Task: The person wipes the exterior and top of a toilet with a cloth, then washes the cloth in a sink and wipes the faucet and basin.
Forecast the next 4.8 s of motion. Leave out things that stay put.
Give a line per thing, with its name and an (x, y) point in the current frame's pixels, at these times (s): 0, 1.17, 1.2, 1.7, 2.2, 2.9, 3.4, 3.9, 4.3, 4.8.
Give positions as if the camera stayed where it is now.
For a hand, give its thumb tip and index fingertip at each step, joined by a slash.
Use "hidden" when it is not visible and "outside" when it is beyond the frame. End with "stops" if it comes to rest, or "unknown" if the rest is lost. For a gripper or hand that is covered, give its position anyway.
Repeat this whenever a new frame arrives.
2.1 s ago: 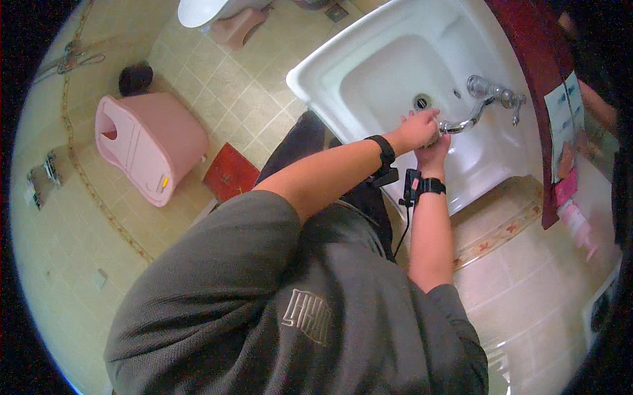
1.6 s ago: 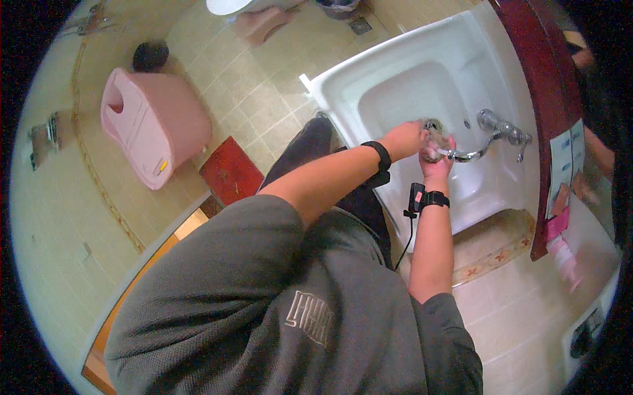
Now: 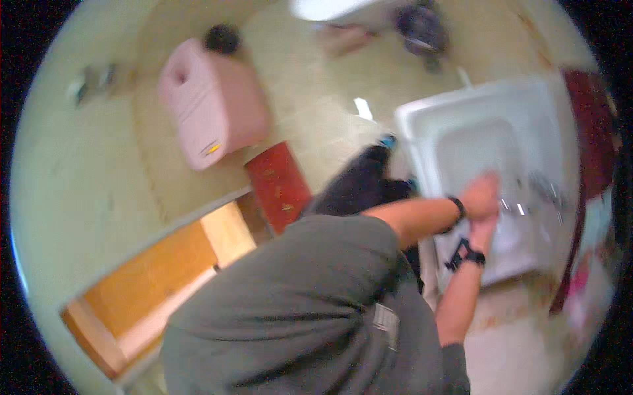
olive-beige cleaning cloth: hidden (472, 190) (474, 189) (467, 198) (471, 195) (463, 178) (461, 196) (468, 207) (466, 199) (462, 196)
left hand: (495, 196)/(494, 178) (474, 199)/(476, 174) (476, 197)/(476, 171) (469, 183)/(464, 187) (482, 185)/(484, 186) (469, 188)/(466, 178) (469, 174)/(464, 176) (466, 148)/(467, 170) (477, 166)/(477, 166) (475, 147)/(474, 147)
right hand: (481, 195)/(477, 187) (484, 185)/(479, 177) (486, 184)/(482, 178) (486, 180)/(479, 180) (471, 190)/(483, 179) (481, 207)/(472, 199) (474, 193)/(472, 190) (495, 230)/(487, 221) (480, 207)/(475, 201) (484, 209)/(475, 202)

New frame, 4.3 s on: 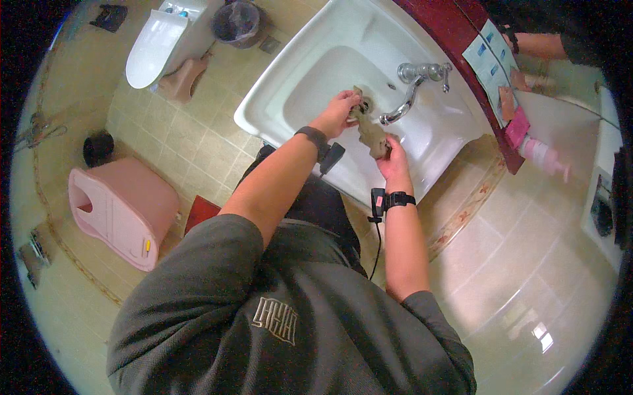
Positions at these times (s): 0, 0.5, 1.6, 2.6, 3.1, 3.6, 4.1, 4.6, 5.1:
olive-beige cleaning cloth: (370, 131) (364, 131) (360, 118) (364, 125) (346, 129) (362, 132) (356, 122) (348, 135) (365, 122)
left hand: (360, 95)/(362, 95) (347, 80)/(349, 80) (349, 102)/(347, 105) (360, 121)/(365, 100) (349, 107)/(347, 100) (377, 116)/(379, 117) (372, 105)/(372, 108) (368, 122)/(360, 124) (371, 106)/(377, 98)
right hand: (391, 130)/(382, 127) (395, 130)/(385, 128) (374, 103)/(357, 101) (372, 100)/(361, 97) (366, 109)/(354, 111) (370, 118)/(376, 109) (419, 112)/(420, 104) (413, 101)/(433, 86) (370, 132)/(381, 116)

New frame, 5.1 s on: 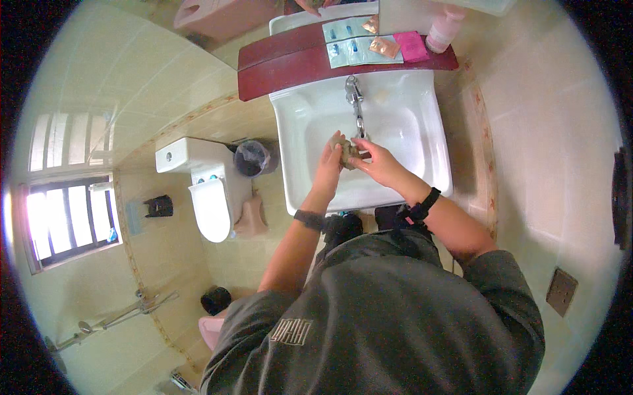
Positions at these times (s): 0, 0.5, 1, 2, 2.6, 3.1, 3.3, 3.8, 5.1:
olive-beige cleaning cloth: (347, 153) (349, 154) (346, 160) (354, 162) (342, 174) (349, 177) (343, 166) (326, 136) (337, 178)
left hand: (340, 142)/(344, 134) (326, 155)/(321, 148) (315, 153)/(314, 157) (296, 155)/(317, 155) (302, 177)/(310, 184) (305, 190)/(304, 188) (294, 191)/(292, 189) (262, 147)/(254, 135) (330, 179)/(337, 177)
right hand: (351, 156)/(352, 141) (348, 145)/(359, 143) (348, 137)/(365, 145) (400, 136)/(370, 140) (375, 157)/(367, 162) (389, 154)/(392, 149) (403, 136)/(393, 128) (395, 94)/(378, 84) (353, 161)/(353, 145)

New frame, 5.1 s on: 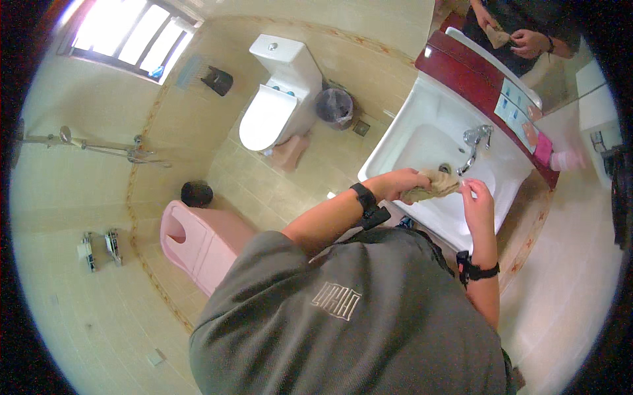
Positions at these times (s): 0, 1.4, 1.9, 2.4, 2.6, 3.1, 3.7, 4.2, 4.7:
olive-beige cleaning cloth: (433, 185) hidden (424, 166) (428, 171) (429, 180) (448, 179) (449, 172) (451, 183) (452, 171)
left hand: (431, 182)/(431, 185) (417, 133)/(422, 142) (431, 151)/(424, 156) (416, 147)/(426, 153) (423, 134)/(459, 172) (443, 186)/(440, 184) (444, 175)/(442, 172) (456, 196)/(448, 187) (446, 171)/(442, 167)
right hand: (458, 184)/(463, 173) (425, 139)/(409, 142) (421, 169)/(412, 129) (429, 168)/(434, 159) (437, 166)/(438, 159) (453, 178)/(455, 175) (452, 182)/(453, 166) (453, 177)/(446, 165) (449, 175)/(452, 176)

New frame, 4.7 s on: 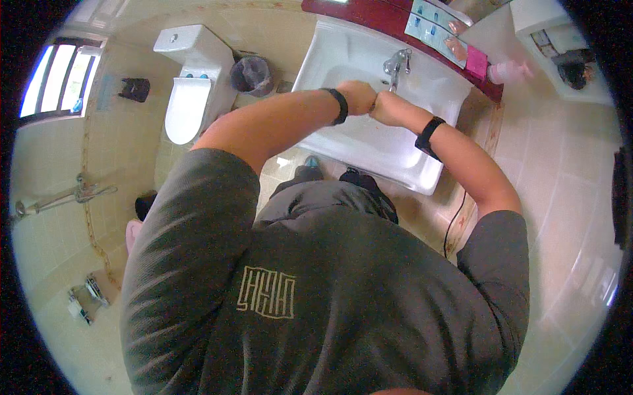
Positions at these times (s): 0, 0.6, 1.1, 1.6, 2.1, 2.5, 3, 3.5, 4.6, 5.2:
olive-beige cleaning cloth: (374, 105) (379, 106) (362, 93) (364, 101) (365, 110) (361, 122) (347, 108) (352, 107) (377, 81) (394, 58)
left hand: (368, 106)/(363, 104) (375, 95)/(371, 95) (348, 101)/(344, 99) (377, 136)/(364, 132) (357, 106)/(353, 103) (357, 113)/(352, 110) (347, 109)/(344, 91) (352, 116)/(347, 93) (338, 70)/(335, 40) (340, 20)/(350, 6)
right hand: (371, 110)/(376, 110) (373, 104)/(377, 106) (368, 104)/(365, 78) (372, 123)/(369, 116) (361, 119)/(367, 120) (350, 127)/(363, 129) (355, 108)/(359, 93) (361, 110)/(362, 98) (417, 74)/(410, 54) (417, 80)/(403, 74)

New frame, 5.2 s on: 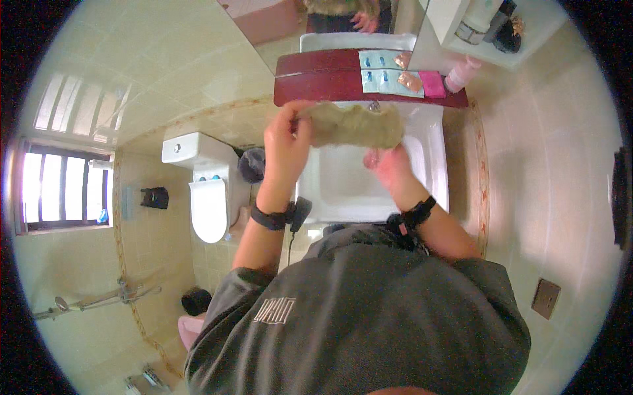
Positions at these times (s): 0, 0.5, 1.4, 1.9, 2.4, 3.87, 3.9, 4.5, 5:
olive-beige cleaning cloth: (354, 125) (300, 140) (451, 196) (471, 199) (479, 196) (469, 220) (469, 220) (470, 218) (468, 202)
left hand: (298, 122)/(300, 106) (338, 152)/(347, 138) (398, 98)/(400, 73) (385, 102)/(394, 82) (383, 101)/(390, 81) (384, 123)/(383, 120) (384, 124)/(382, 122) (388, 126)/(389, 122) (389, 108)/(399, 94)
right hand: (383, 129)/(371, 129) (335, 148)/(320, 144) (468, 184)/(442, 170) (477, 190)/(462, 186) (485, 177)/(473, 177) (467, 223)/(462, 220) (467, 221)/(462, 218) (465, 205)/(459, 203) (462, 186)/(455, 183)

